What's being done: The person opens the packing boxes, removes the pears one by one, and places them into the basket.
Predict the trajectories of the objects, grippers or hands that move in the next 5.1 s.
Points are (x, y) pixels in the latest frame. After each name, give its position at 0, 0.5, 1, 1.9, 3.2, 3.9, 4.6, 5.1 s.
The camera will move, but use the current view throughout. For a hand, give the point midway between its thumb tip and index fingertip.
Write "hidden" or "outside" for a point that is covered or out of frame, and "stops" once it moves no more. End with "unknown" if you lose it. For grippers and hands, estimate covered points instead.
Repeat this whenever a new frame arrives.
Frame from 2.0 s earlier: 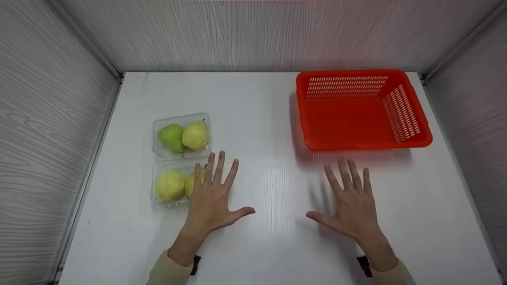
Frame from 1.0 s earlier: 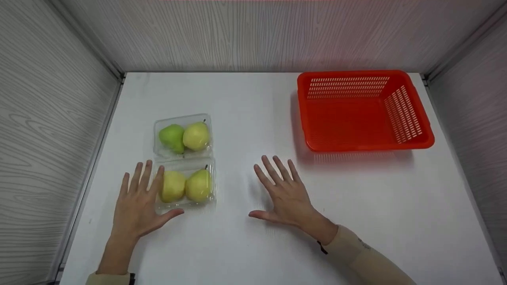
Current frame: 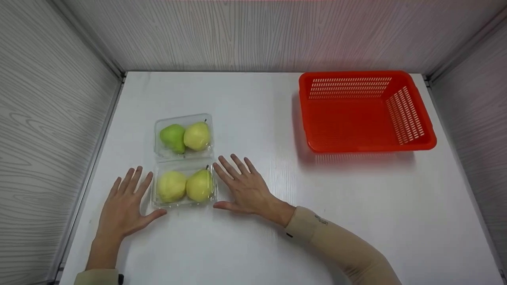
clear plastic clamshell box: (185, 184) (186, 184) (193, 183) (211, 182) (240, 180) (255, 178) (264, 178) (264, 178)
yellow pear with dark stem: (200, 185) (201, 185) (208, 185) (225, 185) (254, 184) (269, 182) (277, 181) (276, 180)
round yellow pear: (171, 186) (172, 186) (179, 186) (198, 185) (226, 182) (241, 180) (249, 180) (249, 179)
left hand: (157, 189) (160, 188) (166, 188) (184, 187) (213, 183) (227, 182) (236, 180) (227, 181)
right hand: (211, 181) (210, 181) (218, 181) (237, 182) (265, 182) (281, 181) (289, 180) (286, 181)

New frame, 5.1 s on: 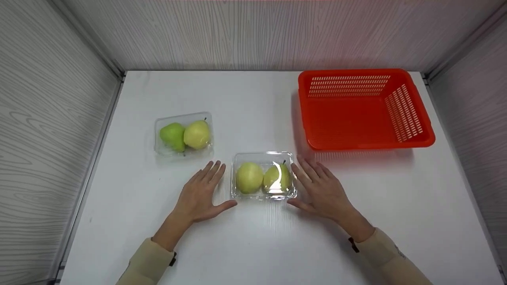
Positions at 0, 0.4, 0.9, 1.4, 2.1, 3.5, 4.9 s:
left hand: (228, 180) (219, 181) (215, 175) (215, 175) (228, 184) stops
right hand: (285, 178) (276, 182) (260, 192) (250, 197) (241, 196) stops

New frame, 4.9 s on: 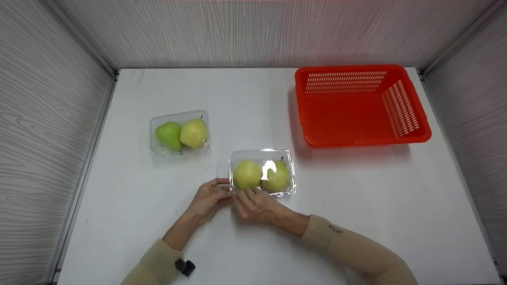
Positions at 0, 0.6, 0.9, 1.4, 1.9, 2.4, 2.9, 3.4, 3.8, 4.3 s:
left hand: (229, 184) (229, 183) (230, 182) (230, 183) (229, 182) (229, 182) (228, 182) (229, 190) (246, 195) (266, 194)
right hand: (236, 192) (234, 189) (237, 190) (249, 189) (265, 187) (280, 186) (287, 184) stops

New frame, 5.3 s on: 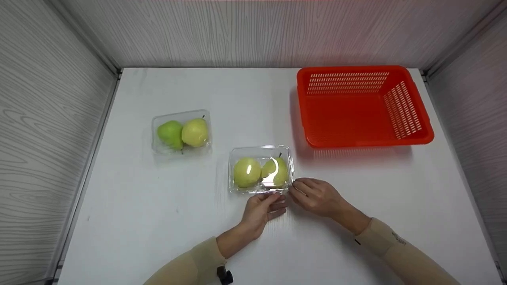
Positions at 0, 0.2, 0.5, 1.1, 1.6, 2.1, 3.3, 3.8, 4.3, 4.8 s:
left hand: (277, 190) (277, 189) (276, 189) (276, 190) (271, 191) (242, 193) (215, 161) (227, 166) (230, 164) (231, 160)
right hand: (287, 184) (287, 184) (288, 183) (286, 181) (287, 178) (289, 174) (290, 168) stops

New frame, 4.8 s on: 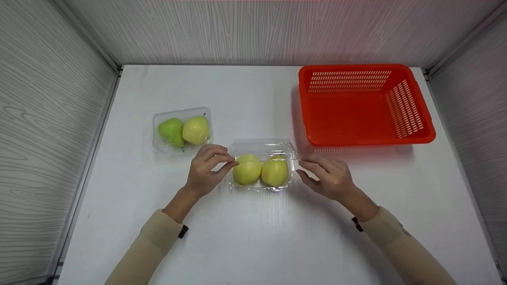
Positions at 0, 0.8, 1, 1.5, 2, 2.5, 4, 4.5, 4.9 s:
clear plastic clamshell box: (262, 165) (262, 165) (263, 163) (262, 160) (262, 156) (262, 153) (262, 150) stops
left hand: (232, 158) (234, 147) (234, 142) (234, 129) (232, 116) (232, 107) (231, 98) stops
right hand: (294, 163) (296, 165) (294, 164) (288, 164) (289, 158) (288, 156) (267, 171) stops

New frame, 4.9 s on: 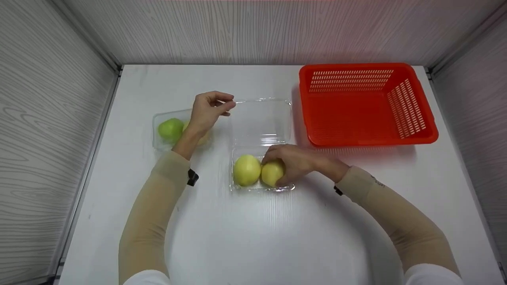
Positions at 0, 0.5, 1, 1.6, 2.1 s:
yellow pear with dark stem: (273, 173) (273, 173) (273, 171) (281, 162) (301, 144)
right hand: (266, 173) (266, 172) (265, 169) (274, 159) (295, 138)

